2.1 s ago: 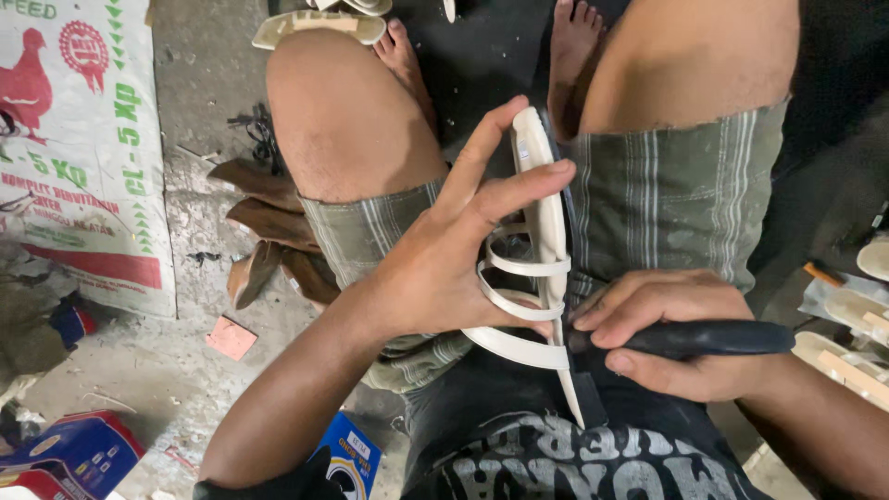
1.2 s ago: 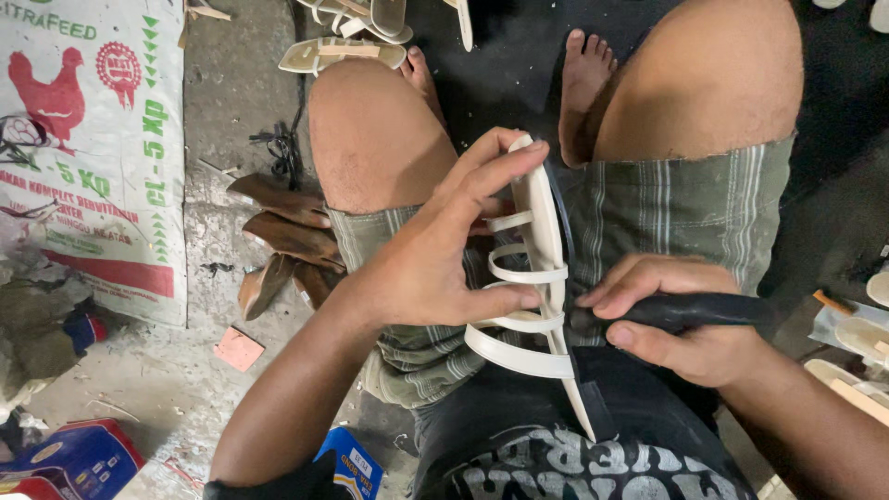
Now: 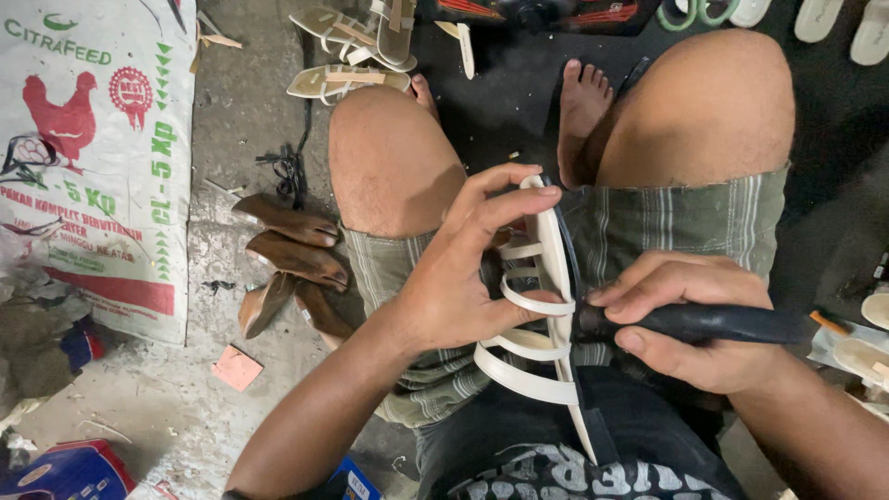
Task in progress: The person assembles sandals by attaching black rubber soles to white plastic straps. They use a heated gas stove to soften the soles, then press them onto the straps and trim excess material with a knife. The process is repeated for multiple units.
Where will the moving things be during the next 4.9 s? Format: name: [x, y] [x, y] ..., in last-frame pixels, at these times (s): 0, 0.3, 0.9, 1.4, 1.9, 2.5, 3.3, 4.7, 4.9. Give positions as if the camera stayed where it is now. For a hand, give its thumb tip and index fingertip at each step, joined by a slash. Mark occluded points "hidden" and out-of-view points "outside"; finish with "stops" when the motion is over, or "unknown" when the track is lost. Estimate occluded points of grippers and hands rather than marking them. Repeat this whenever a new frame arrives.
white strappy sandal with black sole: [558, 306] [561, 311] [577, 336] [592, 295] [607, 322] [622, 318] [577, 341] [601, 291] [583, 289]
black-handled hand tool: [688, 322] [711, 337] [745, 374] [760, 328] [809, 357] outside [750, 402] [787, 405] [717, 457]
left hand: [556, 307]/[544, 203] [559, 334]/[549, 186] [585, 373]/[574, 225] [599, 302]/[599, 173] [616, 311]/[631, 231] [649, 295]/[660, 196] [596, 405]/[628, 291] [605, 314]/[514, 191] [601, 341]/[552, 170]
right hand: [616, 336]/[618, 314] [629, 351]/[630, 330] [645, 377]/[648, 357] [662, 318]/[668, 295] [685, 344]/[697, 323] [745, 319]/[748, 293] [664, 413]/[660, 395] [688, 364]/[711, 339] [634, 427]/[653, 382]

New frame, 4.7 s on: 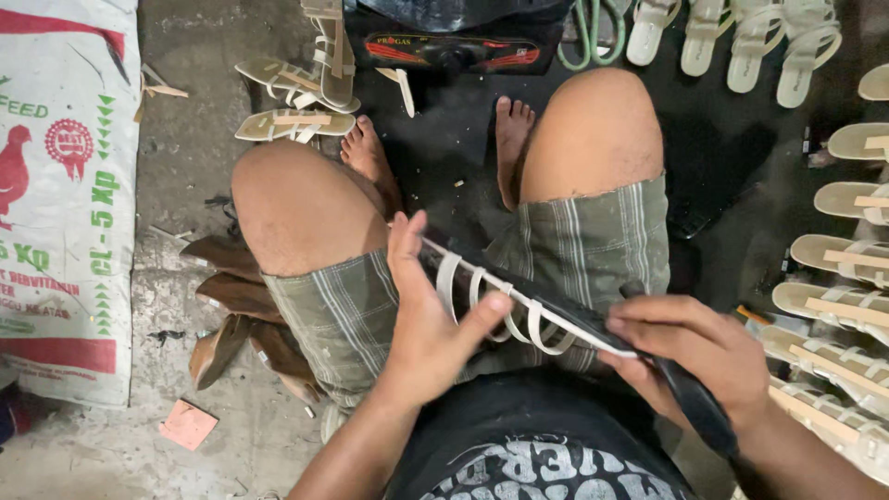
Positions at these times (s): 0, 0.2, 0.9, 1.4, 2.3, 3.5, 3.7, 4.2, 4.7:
white strappy sandal with black sole: [521, 294] [508, 296] [527, 277] [531, 282] [548, 279] [565, 273] [570, 277] [570, 289] [576, 288]
black-handled hand tool: [681, 378] [636, 434] [657, 378] [669, 401] [679, 373] [697, 345] [692, 346] [683, 345] [683, 331]
left hand: [522, 314]/[437, 213] [521, 338]/[470, 193] [558, 379]/[535, 209] [563, 407]/[528, 237] [566, 379]/[561, 258] [574, 361]/[579, 243] [557, 318]/[534, 156] [565, 347]/[561, 175] [572, 330]/[570, 178]
right hand: [603, 353]/[616, 328] [567, 419]/[578, 374] [599, 387]/[591, 369] [619, 408]/[610, 391] [620, 395]/[609, 376] [634, 374]/[621, 354] [633, 372]/[622, 355] [617, 368]/[611, 349] [623, 359]/[611, 342]

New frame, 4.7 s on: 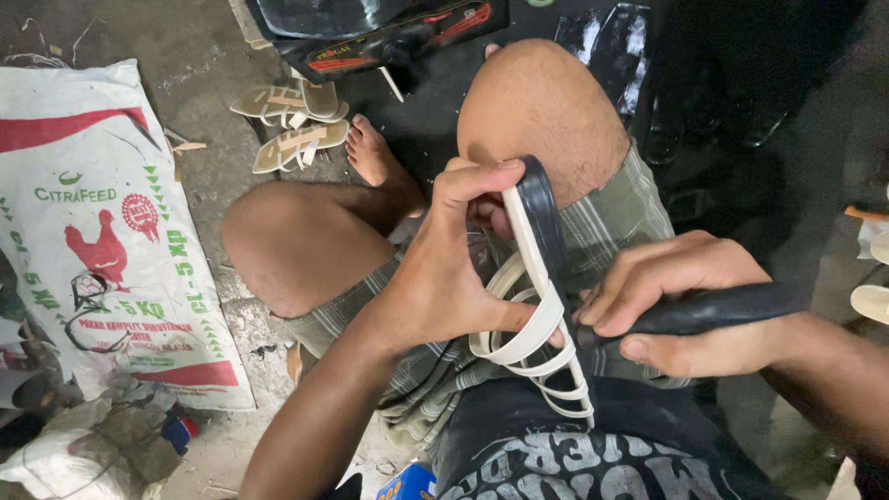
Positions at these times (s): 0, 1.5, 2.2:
white strappy sandal with black sole: [547, 294] [548, 300] [499, 250]
black-handled hand tool: [694, 311] [699, 234] hidden
left hand: [560, 332]/[509, 179] [544, 295]/[519, 187] [619, 301]/[731, 222]
right hand: [627, 351]/[610, 335] [606, 299]/[591, 282] [720, 255]/[688, 184]

